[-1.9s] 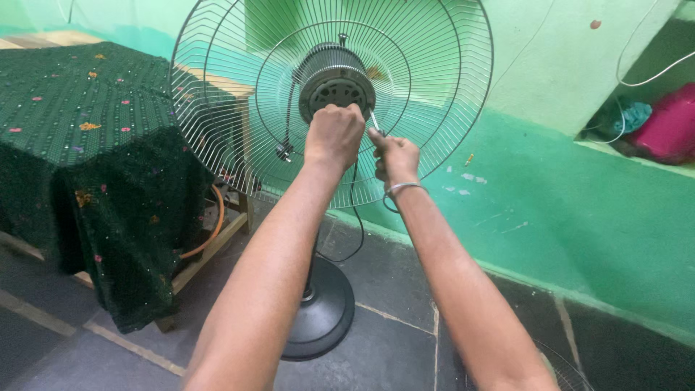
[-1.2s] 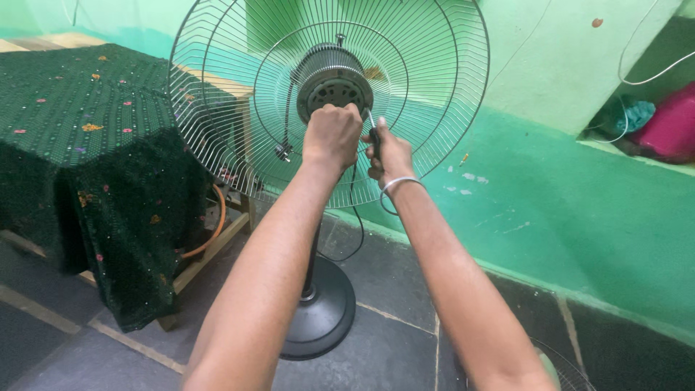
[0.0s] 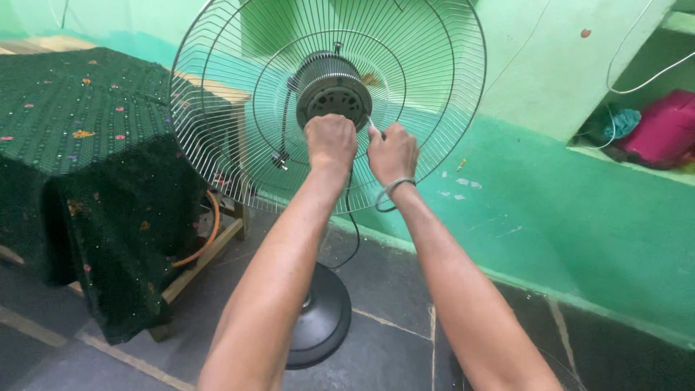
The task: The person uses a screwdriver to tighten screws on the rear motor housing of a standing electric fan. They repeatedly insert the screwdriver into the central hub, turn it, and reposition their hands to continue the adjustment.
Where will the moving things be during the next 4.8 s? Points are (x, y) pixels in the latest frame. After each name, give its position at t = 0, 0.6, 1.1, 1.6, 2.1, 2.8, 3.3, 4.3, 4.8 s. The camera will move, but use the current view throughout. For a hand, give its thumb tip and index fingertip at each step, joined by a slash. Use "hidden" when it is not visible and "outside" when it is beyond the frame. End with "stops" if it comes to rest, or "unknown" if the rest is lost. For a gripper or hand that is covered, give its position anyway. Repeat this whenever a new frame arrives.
black-handled screwdriver: (377, 131) (379, 134) (380, 130) (377, 140) (363, 157) (344, 163) stops
left hand: (343, 131)/(340, 140) (339, 133)/(337, 141) (343, 131)/(339, 139) (342, 135)/(337, 141) (351, 141)/(329, 134) (202, 176)/(155, 154) (218, 188)/(210, 166) stops
right hand: (369, 127)/(382, 141) (369, 137)/(386, 144) (369, 128)/(385, 142) (373, 126)/(375, 146) (362, 154)/(358, 155) (333, 161)/(339, 160) (338, 166)/(343, 158) stops

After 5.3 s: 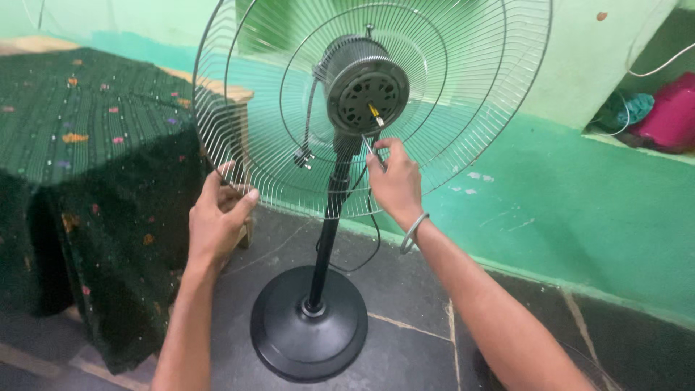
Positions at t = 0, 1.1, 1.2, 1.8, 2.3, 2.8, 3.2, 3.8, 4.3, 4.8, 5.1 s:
left hand: (256, 193)/(231, 163) (256, 194)/(230, 161) (256, 194)/(231, 163) (259, 194)/(211, 153) (260, 194)/(215, 154) (261, 195)/(218, 156) stops
right hand: (370, 158)/(379, 150) (362, 156)/(383, 162) (366, 155)/(380, 167) (374, 149)/(374, 173) (362, 157)/(387, 155) (363, 154)/(375, 167) (361, 153)/(374, 170) (372, 147)/(370, 173) (355, 158)/(382, 158) (367, 153)/(378, 164) (361, 157)/(384, 155)

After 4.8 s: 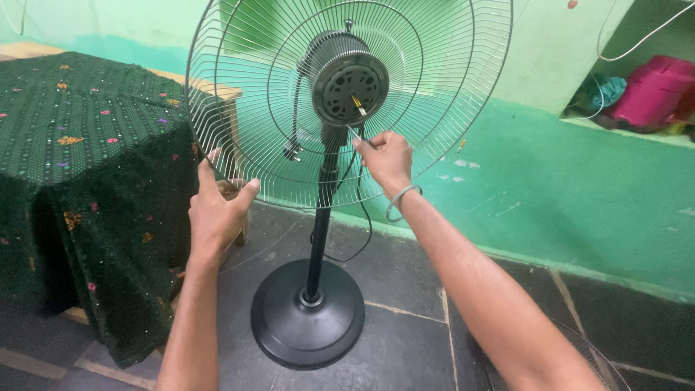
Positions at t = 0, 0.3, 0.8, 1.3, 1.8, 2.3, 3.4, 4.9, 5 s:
black-handled screwdriver: (363, 143) (364, 142) (362, 141) (363, 144) (361, 140) (360, 139) (365, 136) (369, 139) (372, 133)
left hand: (256, 184)/(214, 150) (257, 184)/(215, 151) (257, 183)/(215, 150) (256, 184)/(214, 149) (240, 177)/(225, 155) (243, 177)/(226, 154) (251, 177)/(245, 156) (234, 172)/(216, 144) (222, 167)/(201, 144)
right hand: (355, 139)/(366, 150) (349, 143)/(371, 140) (349, 145)/(368, 146) (357, 128)/(362, 145) (356, 145)/(371, 145) (351, 148)/(368, 142) (356, 137)/(370, 135) (361, 143)/(369, 138) (364, 137)/(372, 131)

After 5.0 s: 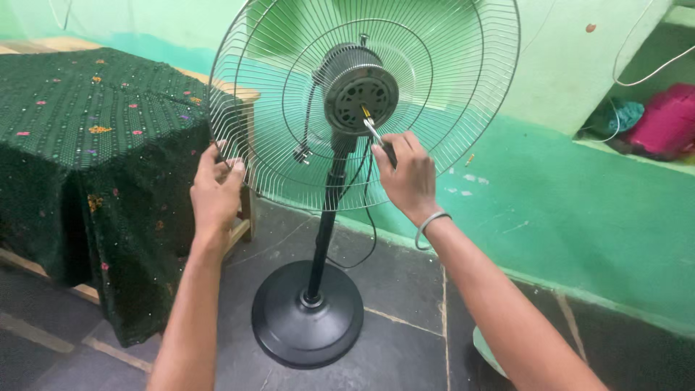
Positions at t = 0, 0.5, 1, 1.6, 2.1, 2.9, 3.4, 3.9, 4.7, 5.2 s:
black-handled screwdriver: (383, 144) (352, 125) (354, 126) (352, 127) (352, 131) (351, 127) (351, 128) (351, 128) (343, 117) (349, 127)
left hand: (239, 168)/(221, 146) (236, 183)/(200, 145) (237, 171)/(193, 128) (250, 175)/(207, 134) (247, 172)/(207, 132) (247, 173)/(209, 132) (247, 172)/(207, 133) (246, 172)/(207, 132) (263, 172)/(212, 134) (263, 174)/(222, 140)
right hand: (375, 149)/(384, 143) (345, 129)/(355, 124) (349, 131)/(356, 126) (342, 129)/(350, 121) (344, 134)/(348, 121) (342, 132)/(344, 115) (343, 133)/(346, 116) (343, 131)/(346, 116) (331, 129)/(346, 129) (345, 140)/(361, 128)

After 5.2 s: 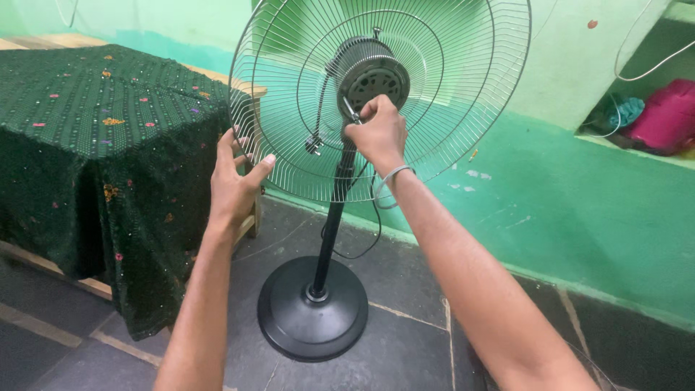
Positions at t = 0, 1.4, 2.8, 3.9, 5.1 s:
right hand: (352, 129)/(367, 118) (352, 117)/(373, 121) (351, 120)/(370, 105) (353, 110)/(371, 117) (354, 114)/(377, 114)

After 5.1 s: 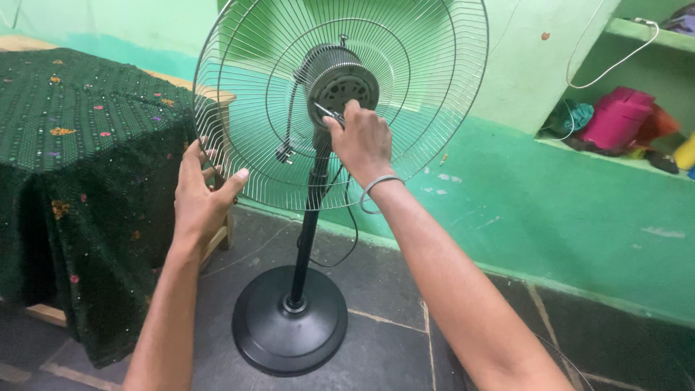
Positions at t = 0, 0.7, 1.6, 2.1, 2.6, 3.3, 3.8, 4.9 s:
right hand: (327, 122)/(349, 121) (324, 123)/(343, 113) (328, 126)/(343, 118) (324, 121)/(343, 114) (327, 115)/(345, 124) (326, 123)/(342, 112) (325, 126)/(341, 116) (326, 120)/(341, 108)

